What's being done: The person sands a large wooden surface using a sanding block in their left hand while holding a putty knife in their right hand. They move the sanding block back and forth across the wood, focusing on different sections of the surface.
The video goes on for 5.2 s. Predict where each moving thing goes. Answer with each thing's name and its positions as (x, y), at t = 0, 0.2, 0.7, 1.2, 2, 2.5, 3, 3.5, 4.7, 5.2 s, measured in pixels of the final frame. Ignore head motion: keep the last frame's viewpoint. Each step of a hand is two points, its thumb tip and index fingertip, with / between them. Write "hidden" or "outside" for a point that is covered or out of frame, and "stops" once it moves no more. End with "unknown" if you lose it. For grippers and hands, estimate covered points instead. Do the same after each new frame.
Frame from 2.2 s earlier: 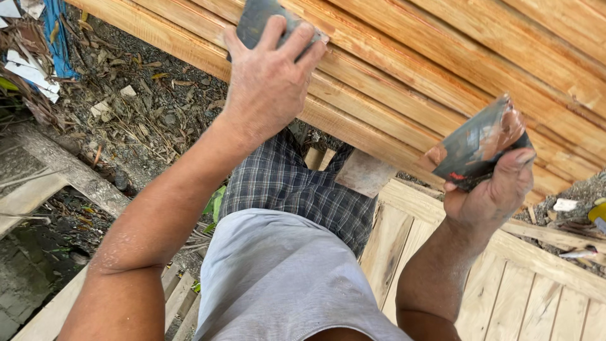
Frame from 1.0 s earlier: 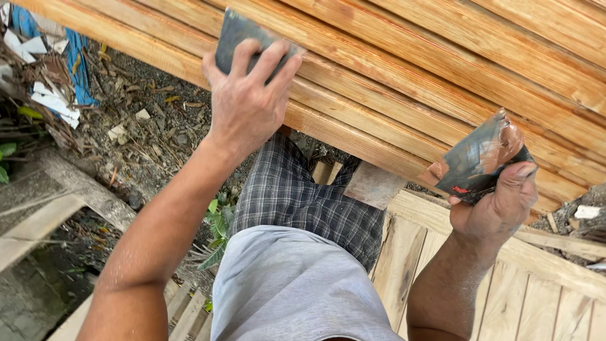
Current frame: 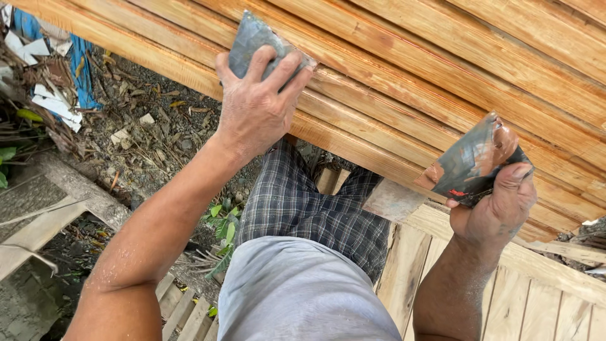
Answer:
flat gray metal scraper blade: (265, 50) (255, 41) (228, 21) (221, 16) (208, 53) (169, 3) (193, 36) (134, 57) outside outside
dark putty knife smeared with brown filler: (478, 162) (470, 157) (451, 148) (438, 144) (459, 142) (408, 139) (333, 68) (252, 51) (303, 136) (285, 128)
left hand: (298, 83)/(310, 62) (289, 79)/(295, 62) (263, 66)/(273, 43) (256, 55)/(264, 37) (250, 71)/(257, 45) (203, 42)/(209, 19) (206, 95)/(213, 75) (160, 120)/(180, 93) (180, 19)/outside (145, 10)/outside
right hand: (531, 171)/(488, 153) (524, 164)/(480, 148) (501, 151)/(466, 131) (483, 146)/(448, 128) (508, 141)/(476, 114) (449, 138)/(422, 121) (375, 74)/(356, 52) (285, 51)/(275, 22) (329, 136)/(323, 118) (309, 127)/(304, 110)

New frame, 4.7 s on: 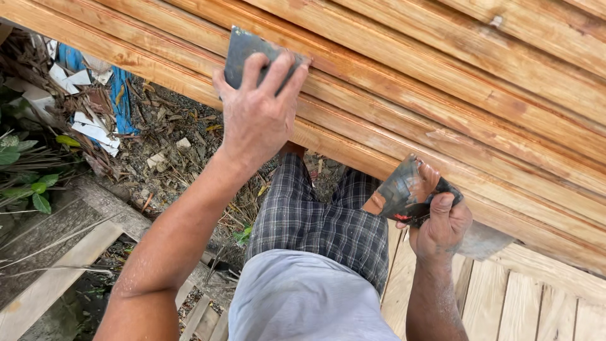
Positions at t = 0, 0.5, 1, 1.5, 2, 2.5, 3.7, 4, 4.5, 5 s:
flat gray metal scraper blade: (261, 62) (227, 63) (191, 42) (150, 33) hidden hidden outside outside outside (106, 32)
dark putty knife smeared with brown filler: (412, 192) (393, 186) (378, 180) (364, 172) (404, 183) (509, 215) (299, 129) (284, 121) (267, 115) (281, 119)
left hand: (293, 92)/(303, 71) (257, 85)/(267, 59) (227, 71)/(233, 45) (190, 54)/(194, 30) (201, 32)/(209, 25) (373, 110)/(374, 103) (135, 30)/(134, 4) (119, 22)/outside (93, 8)/outside (143, 32)/(141, 3)
right hand: (448, 197)/(428, 173) (428, 188)/(408, 166) (415, 180)/(397, 161) (397, 171)/(381, 155) (450, 184)/(422, 163) (567, 218)/(518, 187) (325, 119)/(311, 108) (310, 111)/(297, 104) (289, 102)/(281, 93) (306, 104)/(295, 98)

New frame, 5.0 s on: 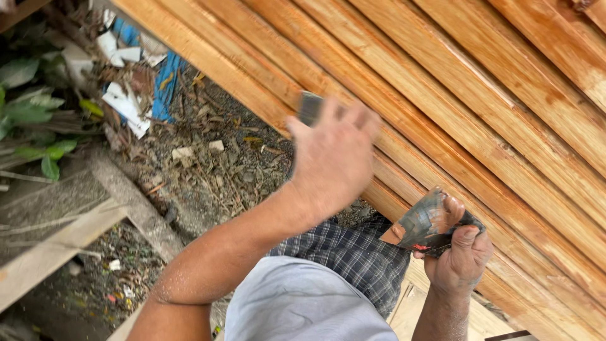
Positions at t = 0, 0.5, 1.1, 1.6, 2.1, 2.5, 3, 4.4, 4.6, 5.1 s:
flat gray metal scraper blade: (315, 110) (244, 19) (245, 19) outside (258, 12) outside outside outside outside outside
dark putty knife smeared with brown filler: (433, 224) (400, 196) (409, 201) (408, 190) (410, 187) (373, 168) (367, 159) (351, 162) (345, 158) (357, 127)
left hand: (357, 125)/(362, 97) (272, 64)/(284, 42) (294, 60)/(306, 40) (297, 23)/(313, 2) (287, 54)/(299, 26) outside outside (220, 19)/outside (206, 9)/outside outside
right hand: (476, 230)/(451, 209) (436, 202)/(418, 185) (448, 206)/(429, 190) (444, 196)/(421, 181) (454, 192)/(431, 176) (410, 167)/(391, 153) (410, 157)/(389, 144) (384, 165)/(370, 151) (378, 161)/(363, 144) (391, 135)/(369, 117)

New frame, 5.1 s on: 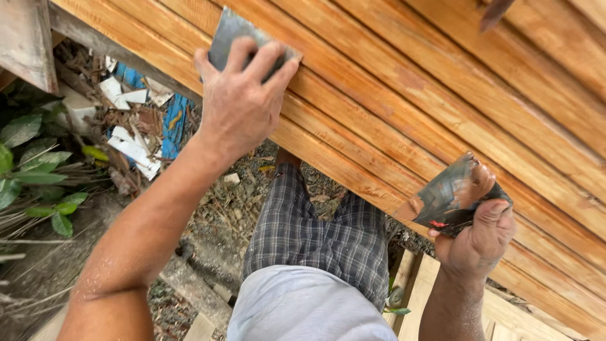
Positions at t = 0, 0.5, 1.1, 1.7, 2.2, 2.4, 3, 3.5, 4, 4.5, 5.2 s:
flat gray metal scraper blade: (248, 47) (223, 38) (384, 164) (431, 42) (422, 34) (419, 31) (408, 21) hidden hidden hidden hidden
dark putty knife smeared with brown filler: (456, 197) (422, 192) (477, 171) (532, 202) (531, 208) (533, 213) (524, 211) (520, 215) (514, 216) (501, 240) (509, 266)
left hand: (281, 78)/(293, 61) (259, 70)/(270, 55) (397, 224)/(432, 196) (450, 87)/(462, 67) (434, 59)/(430, 67) (453, 46)/(456, 66) (453, 64)/(439, 57) (441, 44)/(435, 47) (393, 83)/(393, 100) (407, 69)/(400, 72) (513, 156)/(528, 136)
right hand: (502, 209)/(467, 187) (468, 200)/(443, 174) (526, 188)/(489, 153) (583, 221)/(543, 194) (580, 229)/(540, 201) (583, 233)/(543, 207) (575, 232)/(538, 207) (566, 237)/(536, 210) (562, 240)/(531, 210) (543, 259)/(512, 228) (553, 291)/(515, 255)

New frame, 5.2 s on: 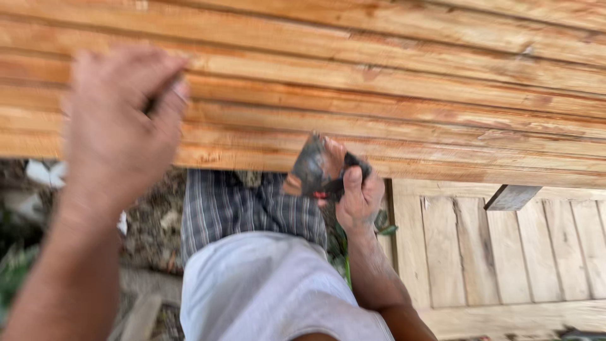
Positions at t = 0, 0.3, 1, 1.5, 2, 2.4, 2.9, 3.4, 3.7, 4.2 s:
flat gray metal scraper blade: hidden (263, 67) (383, 11) outside outside (358, 7) (364, 20) (353, 24) (320, 10) (346, 20)
dark putty knife smeared with brown filler: (324, 169) (372, 176) (506, 128) (506, 128) (497, 128) (512, 129) (546, 120) (537, 120) (560, 122) (549, 129)
left hand: (181, 89)/(182, 64) (303, 93)/(309, 65) (417, 47)/(428, 12) (413, 43)/(427, 14) (382, 38)/(394, 6) (378, 12)/outside (395, 55)/(406, 26) (389, 47)/(394, 21) (392, 17)/(388, 29) (405, 37)/(397, 23)
right hand: (355, 173)/(335, 154) (415, 179)/(388, 156) (553, 126)/(515, 112) (549, 126)/(515, 112) (539, 123)/(508, 110) (556, 125)/(524, 113) (593, 116)/(550, 108) (582, 115)/(543, 111) outside/(560, 111) (600, 124)/(553, 117)

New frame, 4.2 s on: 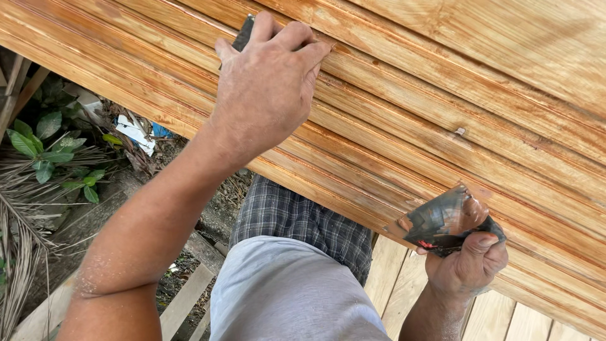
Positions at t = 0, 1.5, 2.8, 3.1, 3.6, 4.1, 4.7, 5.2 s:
flat gray metal scraper blade: (248, 34) (144, 151) outside outside outside outside outside outside
dark putty knife smeared with brown filler: (447, 221) (266, 158) (123, 110) (110, 105) (124, 103) (119, 103) (105, 95) (84, 87)
left hand: (310, 70)/(317, 54) (175, 215)/(192, 186) outside outside outside outside outside outside
right hand: (490, 240)/(460, 211) (287, 170)/(286, 130) (123, 104)/(134, 90) (110, 101)/(121, 88) (126, 101)/(135, 87) (123, 100)/(127, 89) (105, 90)/(115, 80) (82, 80)/(94, 74)

